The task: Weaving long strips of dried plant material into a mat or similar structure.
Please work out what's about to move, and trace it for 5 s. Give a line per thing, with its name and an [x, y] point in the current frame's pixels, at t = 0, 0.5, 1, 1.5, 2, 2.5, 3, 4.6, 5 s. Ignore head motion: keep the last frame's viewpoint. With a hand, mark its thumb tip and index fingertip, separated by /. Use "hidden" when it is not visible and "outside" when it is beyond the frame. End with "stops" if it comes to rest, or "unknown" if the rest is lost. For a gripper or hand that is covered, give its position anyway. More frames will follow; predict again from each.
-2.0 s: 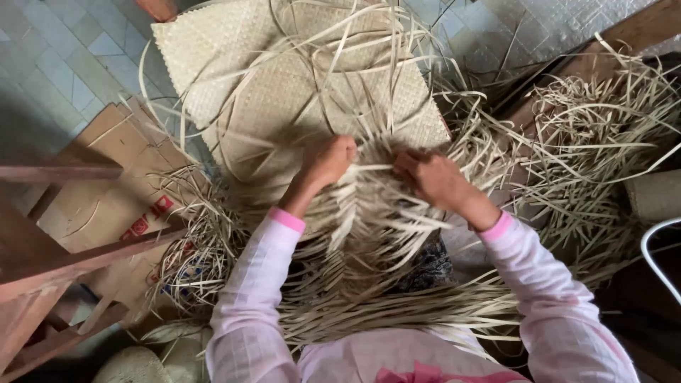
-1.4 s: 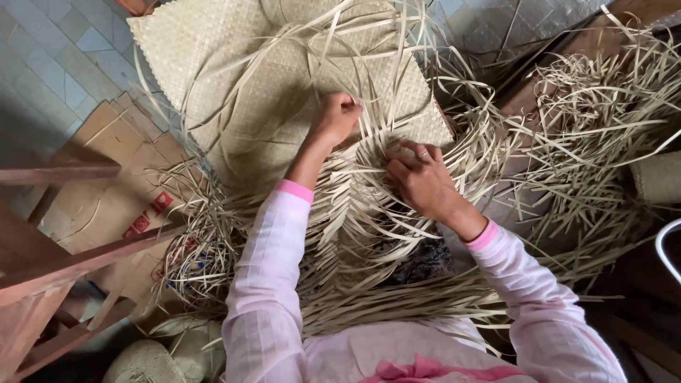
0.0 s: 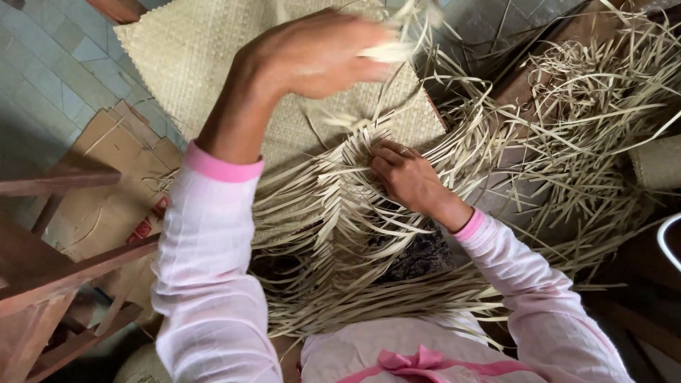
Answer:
right hand: [374, 169]/[374, 159] [368, 165]/[373, 163] [371, 159]/[374, 158] [374, 157]/[378, 155] [375, 158]/[378, 152] [378, 157]/[382, 155] [373, 153]/[381, 151] [367, 150]/[367, 145] [367, 142]/[366, 137]

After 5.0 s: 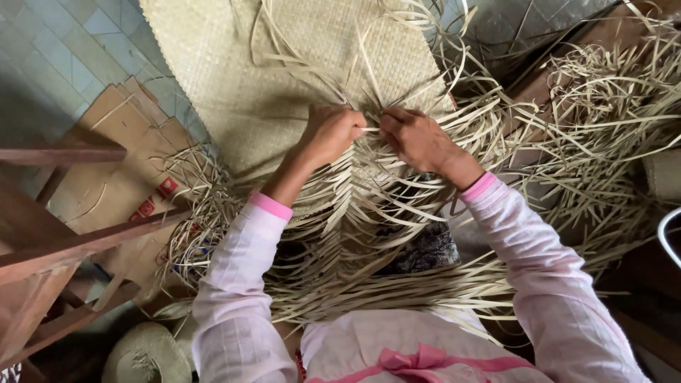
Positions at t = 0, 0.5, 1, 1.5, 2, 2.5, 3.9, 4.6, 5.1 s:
left hand: [360, 130]/[361, 133] [350, 123]/[353, 127] [350, 101]/[353, 103] [378, 114]/[383, 116] [374, 141]/[380, 136] [376, 143]/[386, 139] [380, 136]/[390, 132] [362, 119]/[370, 113] [362, 117]/[373, 113]
right hand: [383, 134]/[383, 129] [385, 127]/[377, 123] [396, 127]/[399, 121] [400, 136]/[400, 127] [412, 105]/[409, 102] [392, 94]/[386, 94] [392, 113]/[390, 106] [391, 107]/[391, 100] [393, 114]/[389, 91]

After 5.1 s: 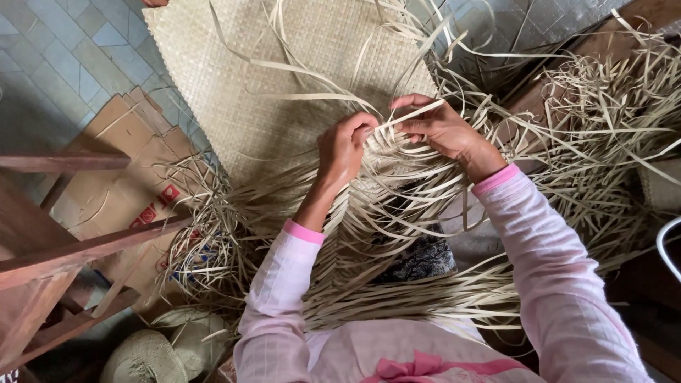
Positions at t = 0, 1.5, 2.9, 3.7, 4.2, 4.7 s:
partly woven straw piece with loose strips: [362, 202] [359, 202] [352, 182] [349, 183] [343, 174] [340, 179]
left hand: [366, 130]/[376, 126] [358, 134]/[354, 129] [370, 266]/[355, 248] [340, 276]/[344, 259] [340, 265]/[338, 254] [314, 266]/[310, 256]
right hand: [396, 128]/[392, 105] [388, 120]/[397, 109] [372, 102]/[373, 97] [379, 93]/[380, 82] unknown

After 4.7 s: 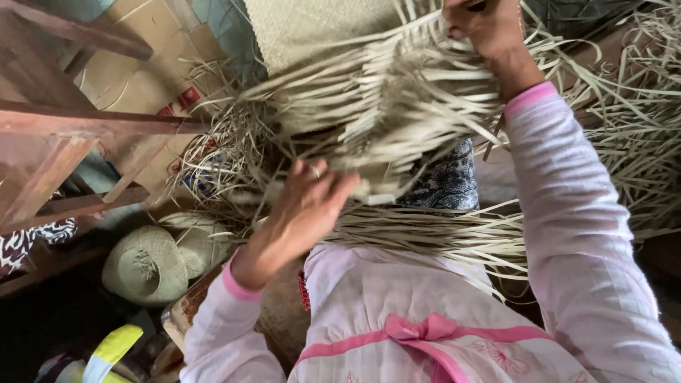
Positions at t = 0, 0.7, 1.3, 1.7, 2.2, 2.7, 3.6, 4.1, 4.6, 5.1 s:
partly woven straw piece with loose strips: [385, 112] [389, 167] [394, 161] [393, 163] [386, 163] [389, 161] [386, 162] stops
left hand: [339, 199]/[336, 188] [389, 92]/[385, 89] [404, 93]/[401, 91] [402, 97]/[402, 93] [401, 87]/[402, 83] [393, 80]/[391, 81] [390, 88]/[391, 86] stops
right hand: outside [435, 87]/[435, 73] [442, 80]/[450, 64] [502, 55]/[515, 50] [432, 76]/[424, 77] [434, 72]/[428, 72] [431, 67]/[424, 68] [437, 71]/[434, 71] [415, 71]/[408, 74] [393, 78]/[396, 72]

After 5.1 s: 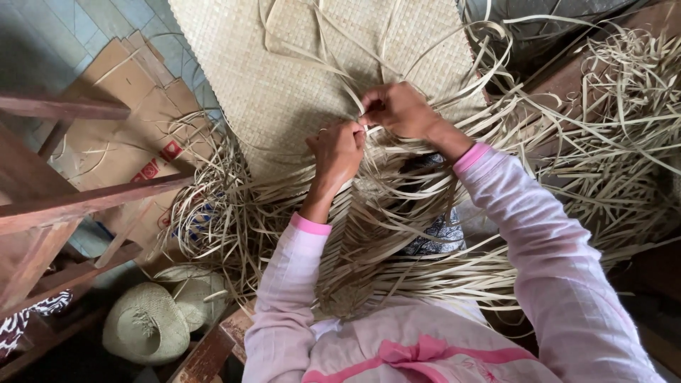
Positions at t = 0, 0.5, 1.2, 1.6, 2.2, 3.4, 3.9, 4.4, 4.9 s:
left hand: [361, 135]/[363, 134] [362, 136]/[361, 137] [359, 141]/[358, 140] [366, 135]/[365, 134] [371, 134]/[368, 131] [375, 140]/[374, 142] [370, 137]/[371, 142] [374, 136]/[372, 143] [377, 132]/[375, 133]
right hand: [360, 124]/[363, 117] [370, 140]/[367, 139] [374, 155]/[374, 154] [405, 111]/[401, 112] [379, 147]/[391, 154] [390, 118]/[390, 122] [377, 121]/[375, 115] [390, 159]/[392, 154] [421, 137]/[404, 90]

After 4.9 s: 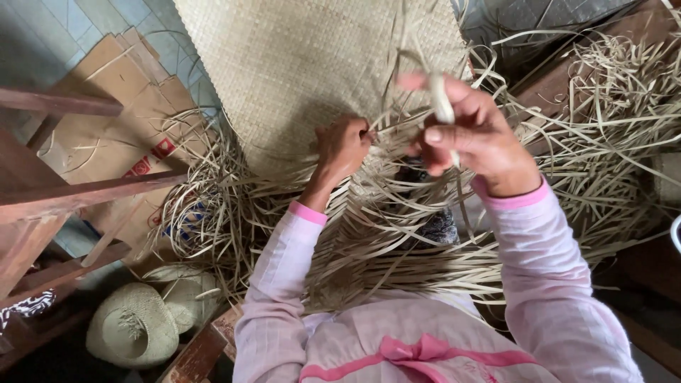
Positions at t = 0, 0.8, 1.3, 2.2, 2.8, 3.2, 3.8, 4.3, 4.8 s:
left hand: [372, 132]/[370, 134] [375, 135]/[375, 138] [378, 136]/[368, 142] [372, 135]/[371, 135] [376, 135]/[365, 146] [381, 135]/[365, 144] [381, 135]/[369, 143] [381, 132]/[372, 140] [384, 137]/[380, 143]
right hand: [418, 133]/[402, 87] [379, 152]/[384, 150] [377, 120]/[383, 121] [375, 125]/[391, 133] [381, 144]/[391, 145] [385, 146]/[385, 137] [393, 143]/[404, 162] [394, 155]/[401, 155] [385, 123]/[391, 132]

